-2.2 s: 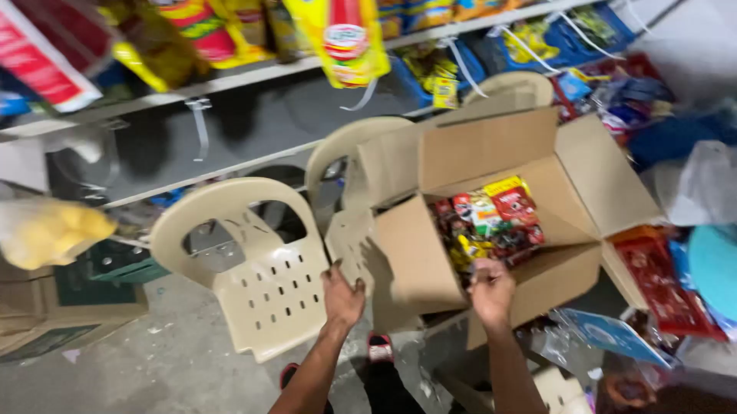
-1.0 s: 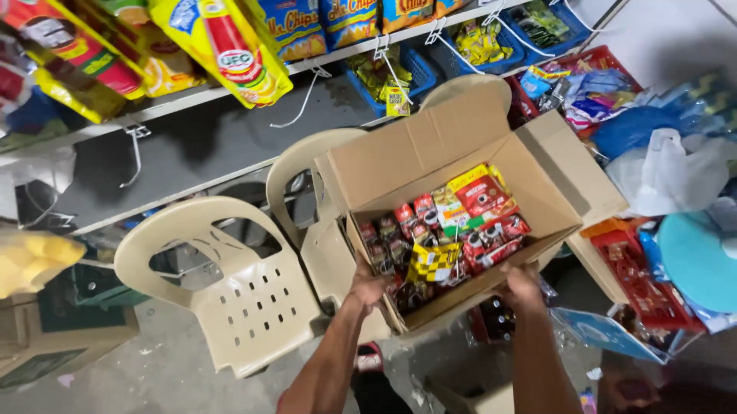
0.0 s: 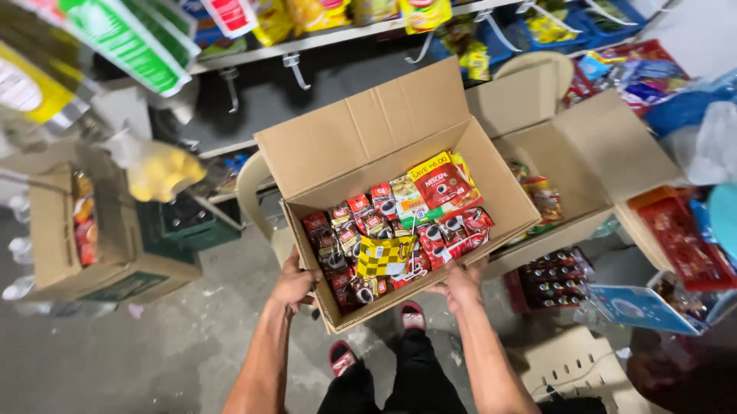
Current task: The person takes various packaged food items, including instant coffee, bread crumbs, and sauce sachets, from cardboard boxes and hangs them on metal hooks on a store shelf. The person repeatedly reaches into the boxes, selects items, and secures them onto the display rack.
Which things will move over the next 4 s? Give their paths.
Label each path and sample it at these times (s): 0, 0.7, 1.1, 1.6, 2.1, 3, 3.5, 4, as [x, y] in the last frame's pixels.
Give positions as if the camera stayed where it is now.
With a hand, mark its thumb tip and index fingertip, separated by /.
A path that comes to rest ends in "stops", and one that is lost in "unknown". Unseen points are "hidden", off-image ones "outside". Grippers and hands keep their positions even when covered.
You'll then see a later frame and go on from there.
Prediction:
open cardboard box of coffee sachets: [397, 219] [352, 223] [353, 236] stops
yellow checkered Pillows snack pack: [385, 255] [385, 255] [385, 255] [385, 255] [335, 233] [368, 221] [396, 180] [495, 162]
left hand: [320, 276]/[309, 241] [271, 273]/[261, 249] [276, 281]/[271, 260] [288, 252]/[264, 235] [342, 261]/[332, 248] [367, 242]/[370, 247] [397, 194]/[416, 196] [464, 174]/[466, 173]
right hand: [446, 260]/[467, 244] [389, 263]/[422, 250] [384, 272]/[415, 267] [386, 261]/[392, 279] [388, 209]/[393, 191] [387, 240]/[384, 232] [408, 199]/[406, 189] [503, 169]/[503, 163]

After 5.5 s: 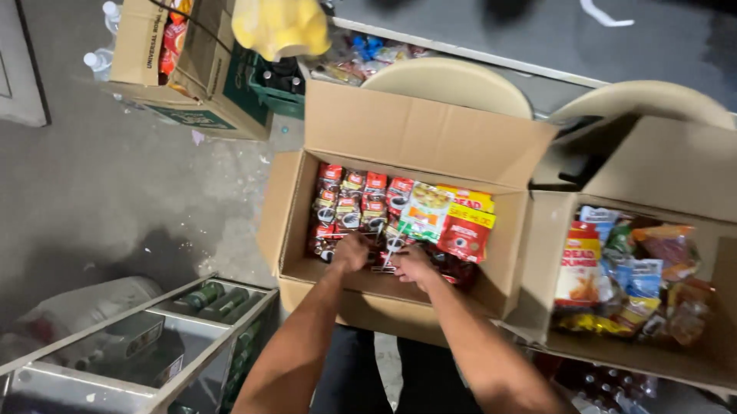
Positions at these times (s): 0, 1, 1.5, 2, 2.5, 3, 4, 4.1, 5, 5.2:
white wire display hook: [386, 255] [424, 189] [489, 200] [637, 225] [660, 233] outside [672, 29] stops
left hand: [364, 242]/[369, 240] [394, 233]/[398, 210] [452, 216]/[458, 190] [580, 228]/[586, 199] [628, 182]/[637, 172] outside [559, 186]/[549, 155] [573, 254]/[578, 208] [362, 251]/[372, 255] [356, 236]/[356, 235]
right hand: [392, 257]/[391, 257] [402, 214]/[403, 214] [453, 214]/[459, 207] [599, 247]/[615, 230] [666, 204]/[703, 183] outside [533, 165]/[536, 147] [523, 199]/[496, 189] [391, 251]/[398, 237] [385, 248]/[386, 229]

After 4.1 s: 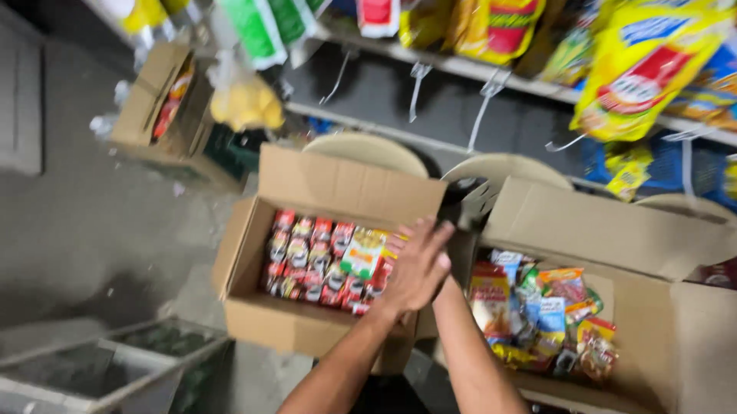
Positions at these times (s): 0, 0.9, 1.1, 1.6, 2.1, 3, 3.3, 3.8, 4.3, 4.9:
white wire display hook: hidden [289, 275] [295, 275] [308, 275] [289, 285] [370, 317] [460, 358] [552, 363] [561, 251] [584, 200]
white wire display hook with curved tip: [567, 144] [567, 144] [567, 144] [567, 144] [567, 144] [567, 144] [567, 144] [567, 144] [567, 144] [564, 127]
left hand: [435, 257]/[437, 225] [304, 288]/[314, 294] [302, 279]/[303, 280] [305, 285]/[309, 280] [315, 264]/[320, 270] [382, 297]/[388, 301] [458, 308]/[458, 305] [537, 326]/[528, 320] [565, 223]/[558, 221] [599, 172]/[594, 171]
right hand: [426, 237]/[406, 229] [333, 294]/[341, 283] [328, 292]/[331, 276] [314, 282]/[321, 269] [327, 248]/[332, 230] [398, 267]/[396, 264] [473, 302]/[469, 299] [542, 319]/[536, 315] [578, 224]/[571, 218] [590, 135]/[590, 129]

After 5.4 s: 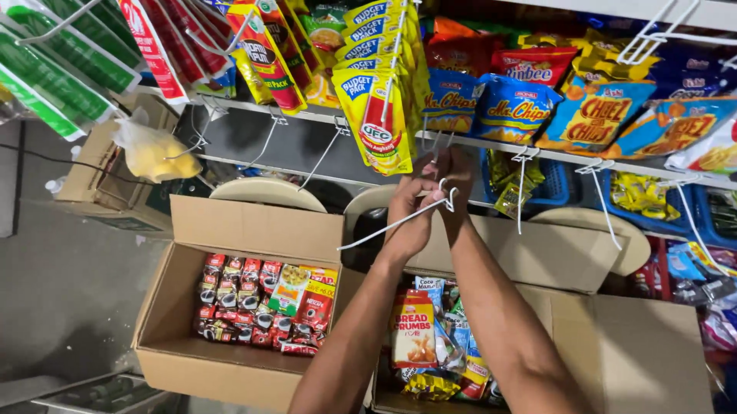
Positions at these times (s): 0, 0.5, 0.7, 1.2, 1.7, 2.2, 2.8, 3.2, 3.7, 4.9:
white wire display hook: [403, 221] [400, 253] [388, 276] [354, 325] outside outside [585, 334] [678, 59] [619, 81] hidden
white wire display hook with curved tip: [435, 147] [441, 176] [445, 174] [430, 176] stops
left hand: [442, 191]/[441, 192] [432, 222]/[428, 222] [422, 244]/[419, 244] [383, 278]/[382, 276] [382, 329]/[388, 323] [396, 346]/[403, 336] [517, 93]/[516, 85] [548, 13]/[539, 14] [530, 7]/[527, 6] [299, 332]/[310, 325]
right hand: [444, 156]/[444, 158] [449, 151]/[445, 152] [452, 161]/[449, 159] [408, 295]/[397, 286] [399, 332]/[400, 322] [419, 338]/[420, 326] [539, 90]/[536, 80] [561, 10]/[559, 10] [553, 7]/[551, 6] [277, 364]/[274, 344]

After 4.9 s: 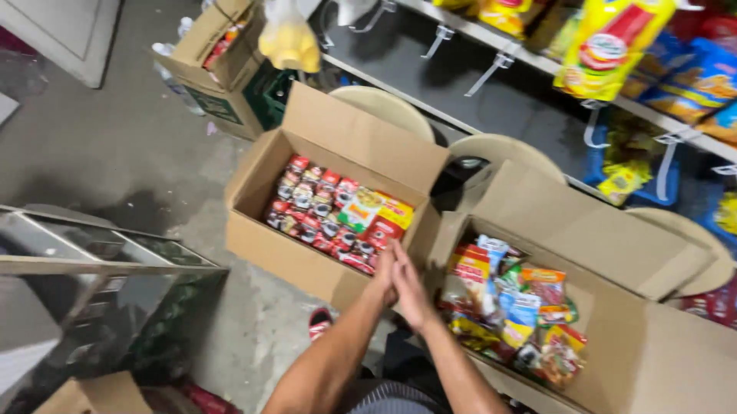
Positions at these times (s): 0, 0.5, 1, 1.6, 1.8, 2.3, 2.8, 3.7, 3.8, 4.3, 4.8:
red Nescafe pouch with yellow top: [388, 227] [388, 227] [388, 227] [388, 227] [388, 227] [388, 227] [388, 227] [386, 230] [377, 228] [364, 224] [341, 225]
left hand: [396, 247]/[405, 244] [371, 262]/[379, 232] [355, 203]/[354, 183] [426, 230]/[446, 190] [409, 228]/[433, 195] [315, 208]/[318, 206] [306, 216]/[302, 214] [369, 242]/[372, 238] [362, 238]/[366, 233] [354, 230]/[354, 224] [355, 233]/[350, 220]
right hand: [409, 256]/[398, 241] [381, 241]/[354, 237] [379, 215]/[368, 210] [412, 193]/[396, 174] [438, 197]/[401, 176] [376, 226]/[378, 221] [363, 239]/[360, 252] [375, 235]/[386, 239] [373, 235]/[380, 237] [372, 230]/[376, 230] [392, 240]/[416, 236]

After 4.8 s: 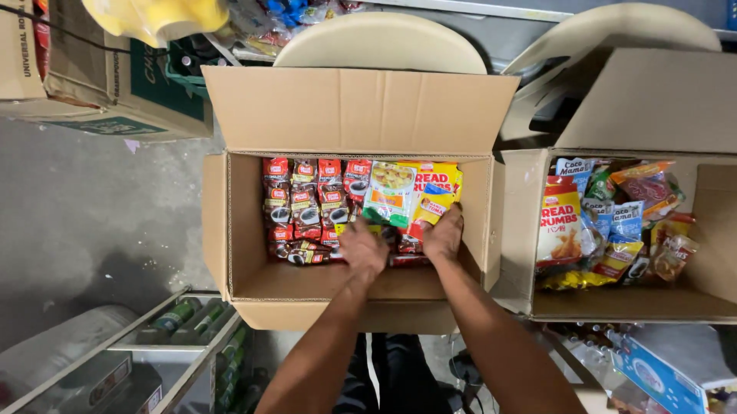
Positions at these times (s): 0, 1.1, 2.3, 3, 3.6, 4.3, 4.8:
red Nescafe pouch with yellow top: [355, 238] hidden hidden [380, 347] stops
yellow and red Mang Tomas sauce pouch: [431, 212] [436, 372] hidden hidden hidden hidden hidden
left hand: [377, 241]/[362, 224] [428, 330]/[426, 292] unknown
right hand: [424, 222]/[452, 204] [436, 321]/[416, 281] unknown

